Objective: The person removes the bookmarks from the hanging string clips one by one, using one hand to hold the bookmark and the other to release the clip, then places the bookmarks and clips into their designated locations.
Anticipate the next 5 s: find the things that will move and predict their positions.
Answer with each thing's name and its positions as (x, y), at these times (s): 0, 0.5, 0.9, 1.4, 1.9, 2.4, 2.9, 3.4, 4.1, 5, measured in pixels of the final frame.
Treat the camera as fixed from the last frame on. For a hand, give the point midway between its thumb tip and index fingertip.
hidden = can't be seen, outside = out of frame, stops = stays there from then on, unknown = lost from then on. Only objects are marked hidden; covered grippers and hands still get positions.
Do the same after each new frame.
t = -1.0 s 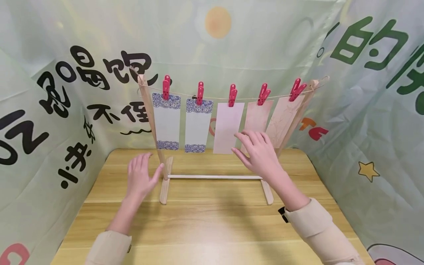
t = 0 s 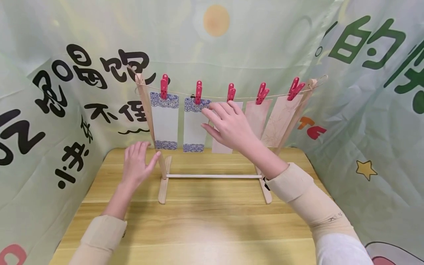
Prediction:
red plastic clip: (164, 87) (164, 87) (164, 87) (164, 87) (164, 87) (164, 88) (164, 89) (164, 90) (165, 89) (169, 79)
left hand: (157, 148) (156, 145) (156, 142) (156, 142) (158, 139) (160, 139) (158, 140) (157, 142) (154, 141) (150, 140)
right hand: (206, 117) (191, 98) (180, 87) (167, 77) (164, 77) (163, 76) (164, 76) (164, 78) (164, 77) (168, 67)

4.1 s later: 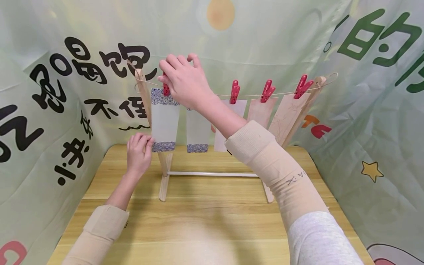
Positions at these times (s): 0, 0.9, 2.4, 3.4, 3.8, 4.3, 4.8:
pale bookmark with blue patterned ends: (165, 121) (161, 119) (162, 120) (163, 120) (163, 121) (163, 124) (163, 131)
red plastic clip: (166, 86) (170, 75) (174, 76) (178, 73) (184, 73) (192, 79) (205, 96)
left hand: (155, 139) (151, 138) (152, 139) (152, 140) (153, 140) (154, 144) (153, 150)
right hand: (165, 73) (170, 62) (174, 64) (184, 60) (189, 61) (194, 71) (205, 95)

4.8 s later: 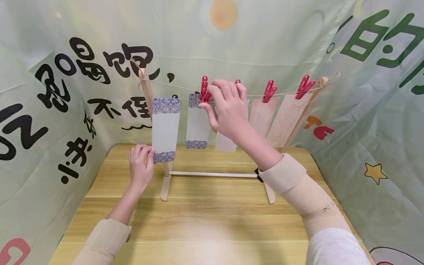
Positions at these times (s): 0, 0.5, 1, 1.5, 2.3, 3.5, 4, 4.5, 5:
pale bookmark with blue patterned ends: (166, 131) (167, 145) (169, 159) (172, 175) (178, 192) (179, 203) (180, 206) stops
red plastic clip: (207, 96) (221, 125) (230, 144) (238, 160) (245, 182) (251, 204) hidden hidden hidden
left hand: (155, 150) (157, 164) (160, 178) (164, 193) (171, 209) (171, 217) stops
right hand: (207, 95) (221, 124) (231, 143) (238, 160) (245, 182) (253, 202) (252, 204) stops

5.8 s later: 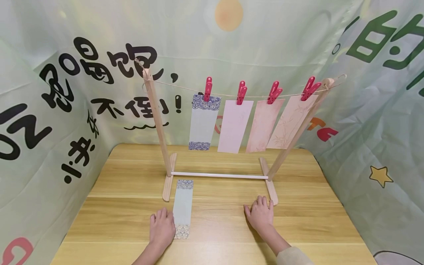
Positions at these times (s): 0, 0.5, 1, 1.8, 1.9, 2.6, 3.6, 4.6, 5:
left hand: (174, 221) (175, 221) (174, 221) (174, 209) (175, 204) (176, 182) (184, 153) (191, 142) (193, 140)
right hand: (254, 207) (254, 207) (255, 207) (255, 195) (255, 189) (250, 156) (240, 112) (220, 83) (214, 79)

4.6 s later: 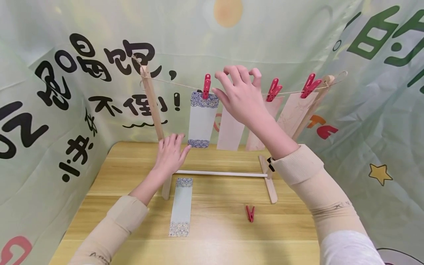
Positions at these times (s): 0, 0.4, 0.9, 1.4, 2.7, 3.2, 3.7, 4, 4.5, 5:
pale bookmark with blue patterned ends: (202, 120) (202, 120) (202, 120) (200, 121) (200, 123) (199, 122) (198, 121) (198, 121) (197, 123) (197, 128)
red plastic clip: (207, 86) (207, 86) (207, 86) (206, 87) (207, 89) (208, 86) (211, 81) (213, 79) (220, 80) (227, 90)
left hand: (190, 140) (192, 139) (193, 139) (192, 142) (190, 147) (190, 147) (190, 147) (189, 147) (190, 149) (189, 154)
right hand: (219, 81) (213, 77) (210, 77) (210, 77) (210, 80) (211, 75) (215, 71) (220, 67) (226, 71) (231, 85)

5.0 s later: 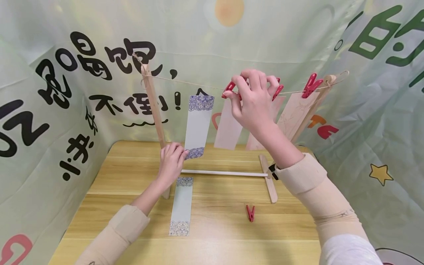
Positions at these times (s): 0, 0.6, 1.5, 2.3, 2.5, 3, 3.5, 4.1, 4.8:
pale bookmark with blue patterned ends: (198, 127) (196, 136) (195, 153) (195, 168) (194, 172) (194, 180) (193, 187) (191, 196) (190, 203)
red plastic clip: (229, 89) (236, 114) (246, 144) (251, 161) (253, 166) (256, 175) (259, 184) (262, 193) (264, 202)
left hand: (190, 154) (188, 161) (188, 178) (189, 193) (188, 198) (188, 206) (188, 213) (186, 221) (185, 226)
right hand: (232, 84) (241, 111) (248, 144) (252, 161) (255, 166) (257, 177) (260, 185) (263, 193) (265, 202)

